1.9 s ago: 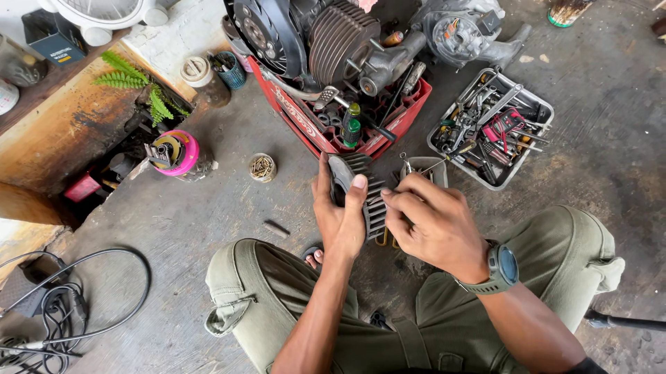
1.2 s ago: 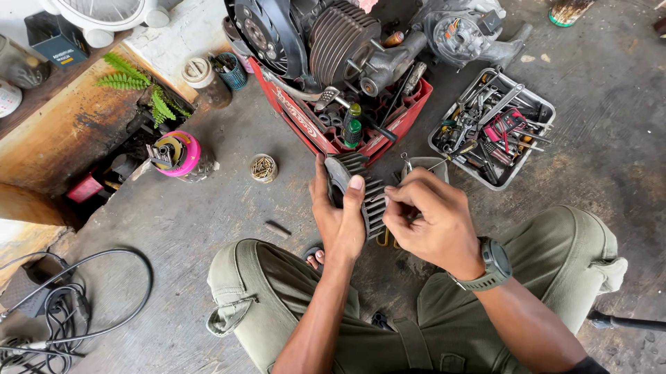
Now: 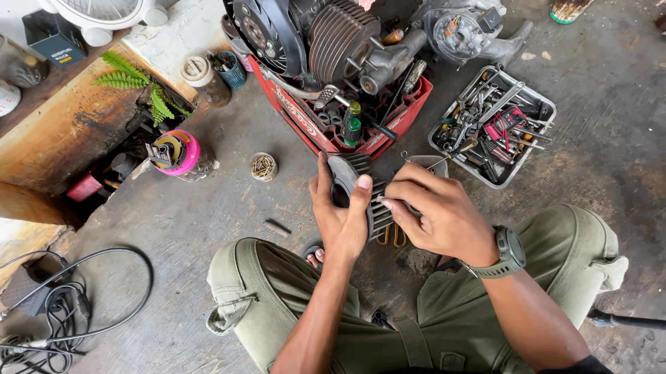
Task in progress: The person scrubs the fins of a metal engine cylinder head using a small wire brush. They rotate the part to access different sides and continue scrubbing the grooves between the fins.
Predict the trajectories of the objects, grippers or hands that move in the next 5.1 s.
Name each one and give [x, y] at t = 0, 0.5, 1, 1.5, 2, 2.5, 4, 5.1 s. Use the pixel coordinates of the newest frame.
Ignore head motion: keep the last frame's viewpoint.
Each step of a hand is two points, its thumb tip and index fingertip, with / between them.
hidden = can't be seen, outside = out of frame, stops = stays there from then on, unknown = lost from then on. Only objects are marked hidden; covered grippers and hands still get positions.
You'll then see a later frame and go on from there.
finned metal cylinder head: [360, 191] [358, 192] [364, 198] [371, 196] [367, 195] [366, 197] [370, 196] [382, 208]
small gray abrasive scrubbing piece: [379, 198] [374, 199] [374, 199] [402, 199] [391, 203] [389, 204] [381, 199] [373, 199]
left hand: [368, 181]/[320, 154] [362, 179]/[319, 155] [349, 175]/[329, 151] [354, 192]/[347, 142] [348, 189]/[337, 144] [345, 192]/[334, 143] [354, 186]/[335, 148] [369, 174]/[365, 168]
right hand: [390, 200]/[378, 202] [387, 199]/[375, 203] [392, 199]/[379, 205] [423, 202]/[411, 189] [399, 200]/[396, 199] [397, 200]/[397, 205] [396, 195]/[388, 195] [389, 201]/[374, 200]

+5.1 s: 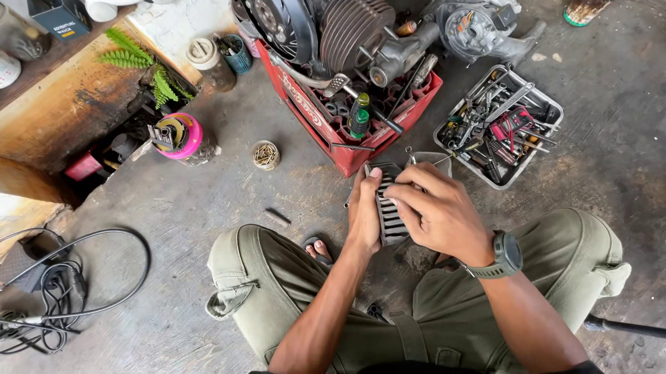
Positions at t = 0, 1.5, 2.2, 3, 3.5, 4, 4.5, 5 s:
finned metal cylinder head: [388, 204] [380, 199] [371, 191] stops
left hand: [378, 168]/[373, 163] [370, 170]/[347, 153] [372, 173]/[329, 147] [364, 168]/[333, 145] [352, 167]/[338, 142] stops

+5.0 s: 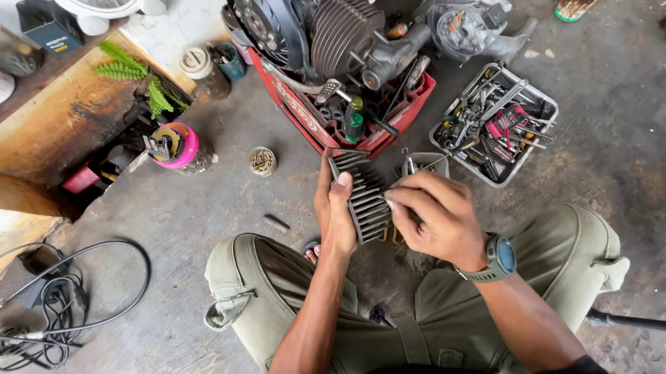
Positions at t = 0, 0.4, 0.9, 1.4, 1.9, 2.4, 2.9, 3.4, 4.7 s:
small gray abrasive scrubbing piece: [384, 195] [389, 192] [388, 197] [377, 205] [385, 206] [373, 205] [371, 201] [382, 202] [386, 207]
left hand: [345, 175]/[325, 145] [340, 177]/[330, 145] [327, 184]/[351, 142] [350, 189]/[352, 142] [350, 189]/[348, 139] [358, 189]/[348, 143] [363, 181]/[344, 144] [362, 182]/[342, 143] [351, 197]/[324, 138]
right hand: [395, 197]/[384, 198] [399, 193]/[392, 194] [407, 197]/[400, 197] [399, 207]/[384, 207] [405, 205]/[391, 214] [395, 208]/[380, 209] [395, 203]/[376, 206] [403, 202]/[383, 202] [401, 207]/[385, 202]

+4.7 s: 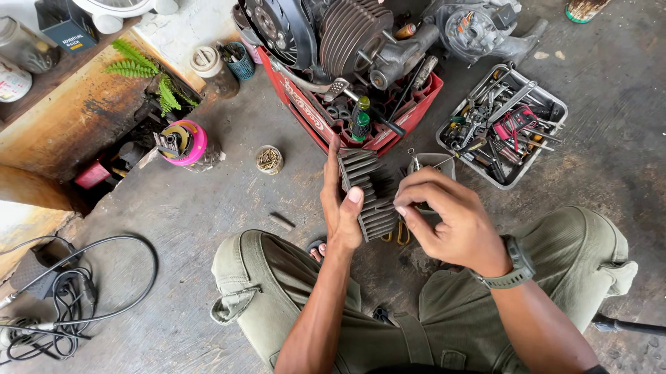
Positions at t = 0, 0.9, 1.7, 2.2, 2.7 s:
small gray abrasive scrubbing piece: [392, 205] [385, 216] [388, 212] [380, 225] [404, 205]
left hand: [358, 195]/[332, 137] [369, 222]/[309, 140] [360, 221]/[310, 142] [363, 225]/[326, 136] [355, 232]/[328, 136]
right hand: [408, 206]/[392, 200] [426, 211]/[392, 222] [427, 206]/[398, 219] [424, 216]/[388, 233] [430, 203]/[415, 206]

